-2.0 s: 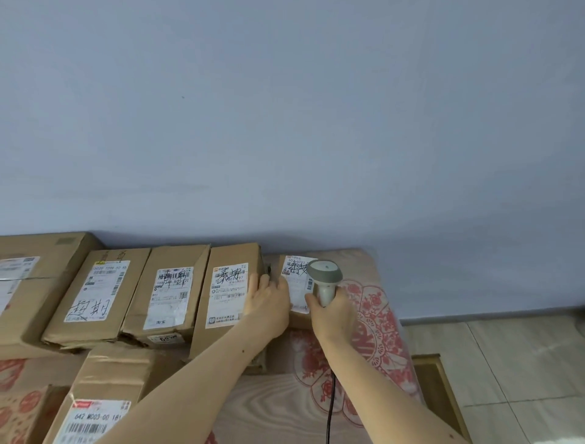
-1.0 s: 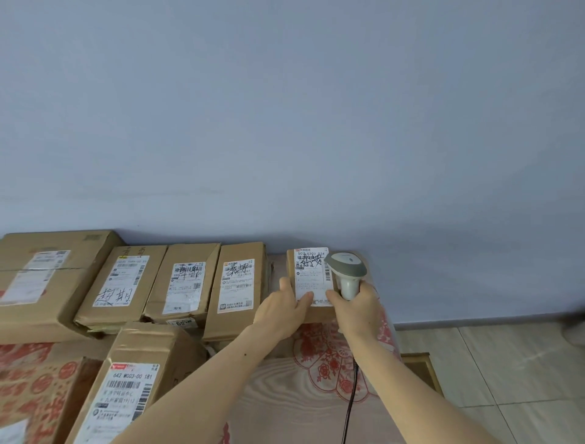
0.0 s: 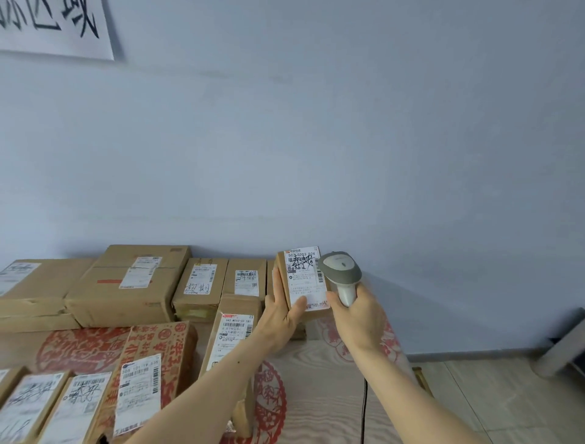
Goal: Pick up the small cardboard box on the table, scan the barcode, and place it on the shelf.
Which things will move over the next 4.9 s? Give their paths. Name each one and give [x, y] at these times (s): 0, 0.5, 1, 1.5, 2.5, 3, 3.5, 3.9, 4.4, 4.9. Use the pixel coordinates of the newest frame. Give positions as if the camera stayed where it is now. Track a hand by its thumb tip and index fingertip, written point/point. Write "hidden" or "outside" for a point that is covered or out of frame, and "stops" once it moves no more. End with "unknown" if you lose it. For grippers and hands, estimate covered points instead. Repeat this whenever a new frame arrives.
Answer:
gray corded barcode scanner: [344, 281] [328, 285] [325, 290] [325, 283] [22, 293] hidden hidden hidden hidden hidden
small cardboard box with white label: [303, 282] [295, 276] [292, 279] [288, 276] outside hidden hidden hidden hidden hidden
left hand: [306, 294]/[277, 263] [308, 295]/[273, 262] [305, 299]/[268, 266] [303, 296]/[264, 263] outside unknown
right hand: [329, 292]/[339, 297] [312, 296]/[323, 303] [309, 302]/[318, 310] [307, 294]/[318, 304] outside unknown

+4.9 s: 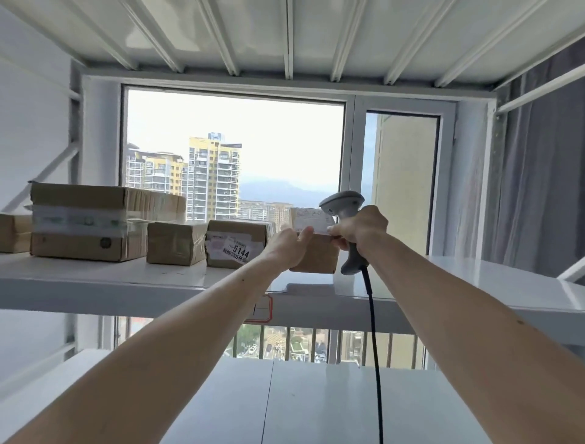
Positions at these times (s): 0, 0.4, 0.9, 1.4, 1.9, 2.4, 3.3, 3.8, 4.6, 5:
gray corded barcode scanner: [347, 220] [335, 225] [335, 225] [386, 221] outside hidden hidden hidden hidden hidden
small cardboard box with white label: [314, 244] [305, 253] [305, 252] [310, 253] [310, 253] hidden hidden hidden hidden hidden
left hand: [310, 224]/[293, 242] [297, 228]/[278, 225] [297, 232]/[283, 224] [338, 221]/[326, 212] outside unknown
right hand: [326, 230]/[339, 231] [316, 237]/[326, 234] [312, 234]/[324, 232] [362, 225]/[380, 225] outside unknown

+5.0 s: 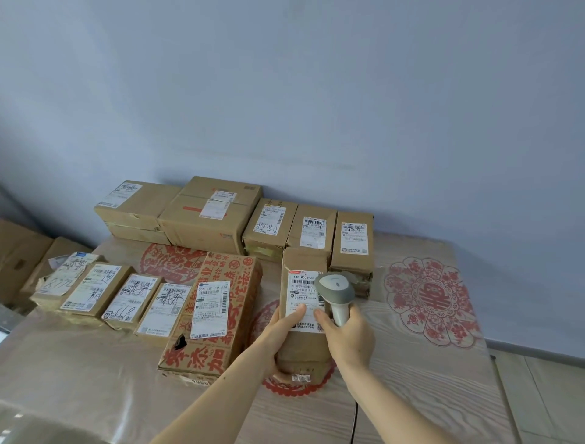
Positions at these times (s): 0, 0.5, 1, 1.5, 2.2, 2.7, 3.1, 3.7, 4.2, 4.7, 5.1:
gray corded barcode scanner: [337, 300] [338, 302] [343, 295] [348, 292] [322, 327] [317, 331] [316, 334] [332, 324] [308, 292] [139, 252] outside
tall cardboard box with 6085 sticker: [304, 311] [304, 309] [307, 305] [305, 297] [292, 300] [292, 302] [291, 303] [288, 301] [238, 270] [35, 236] outside
left hand: [309, 305]/[299, 308] [302, 306]/[297, 305] [303, 305]/[301, 303] [299, 303]/[297, 296] [293, 313]/[272, 293] [291, 313]/[270, 295] [291, 316]/[269, 297] [289, 313]/[267, 293] [239, 284]/[227, 265] [46, 255]/[47, 237] outside
right hand: [316, 308]/[334, 317] [316, 310]/[333, 320] [323, 302]/[338, 314] [327, 299]/[341, 310] [304, 338]/[314, 351] [297, 343]/[307, 357] [296, 346]/[304, 358] [310, 333]/[318, 342] [266, 303]/[290, 310] [79, 277]/[133, 268] outside

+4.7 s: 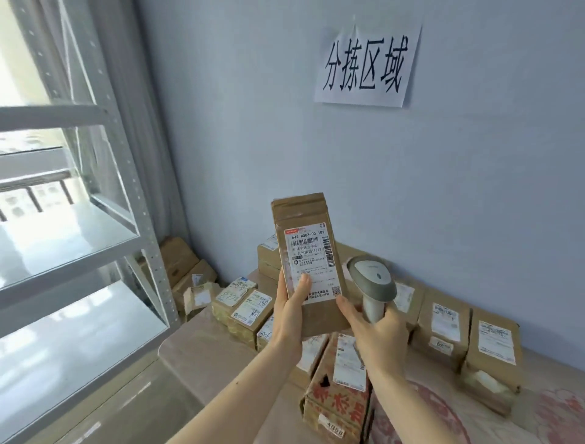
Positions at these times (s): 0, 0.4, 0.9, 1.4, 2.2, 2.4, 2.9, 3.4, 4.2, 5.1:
gray corded barcode scanner: [373, 292] [263, 261] [82, 230] outside outside outside outside outside outside outside
tall cardboard box with 6085 sticker: [309, 264] [190, 242] outside outside outside outside outside outside outside outside
left hand: [312, 277]/[302, 265] [202, 258]/[194, 253] outside outside outside outside outside outside outside outside
right hand: [340, 297]/[356, 302] [229, 277]/[245, 266] [36, 240]/[64, 237] outside outside outside outside outside outside outside

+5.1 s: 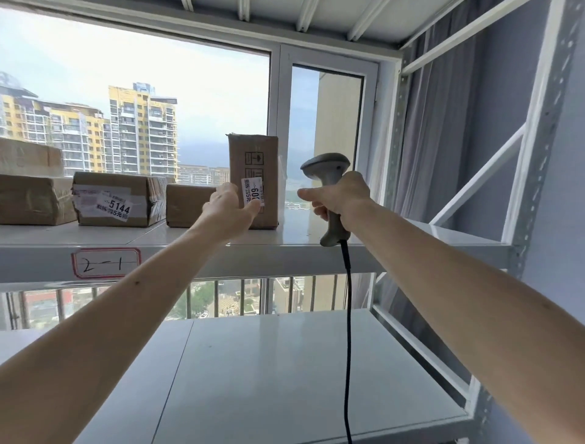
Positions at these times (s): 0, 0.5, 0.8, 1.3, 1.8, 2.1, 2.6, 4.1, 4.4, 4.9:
gray corded barcode scanner: [330, 186] [537, 288] outside hidden hidden hidden hidden hidden hidden hidden
tall cardboard box with 6085 sticker: [254, 181] [276, 193] hidden hidden hidden hidden hidden hidden hidden hidden
left hand: [258, 198]/[235, 190] [443, 295]/[439, 286] outside unknown
right hand: [297, 193]/[320, 192] [482, 292]/[511, 292] outside unknown

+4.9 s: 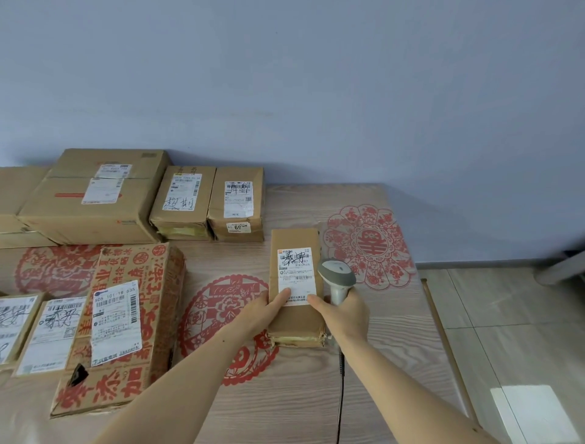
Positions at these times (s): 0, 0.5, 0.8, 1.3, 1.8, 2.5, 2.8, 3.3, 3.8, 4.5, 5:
gray corded barcode scanner: [338, 285] [327, 274] [311, 269] [301, 264] [273, 281] [274, 280] [274, 273] [233, 227] [46, 255] hidden hidden
oblong cardboard box with scribbled label: [296, 285] [285, 275] [268, 270] [252, 265] [248, 266] [248, 267] [238, 265] [144, 242] outside hidden hidden
left hand: [292, 284]/[280, 293] [276, 279]/[267, 276] [259, 275]/[236, 252] [243, 277]/[213, 248] [238, 288]/[212, 250] [237, 288]/[211, 251] [227, 287]/[196, 251] [125, 271]/[70, 239] outside unknown
right hand: [308, 296]/[328, 297] [301, 289]/[317, 287] [282, 286]/[300, 287] [286, 274]/[298, 284] [257, 297]/[265, 303] [256, 296]/[265, 305] [257, 288]/[267, 300] [203, 247]/[221, 249] outside/[45, 276] unknown

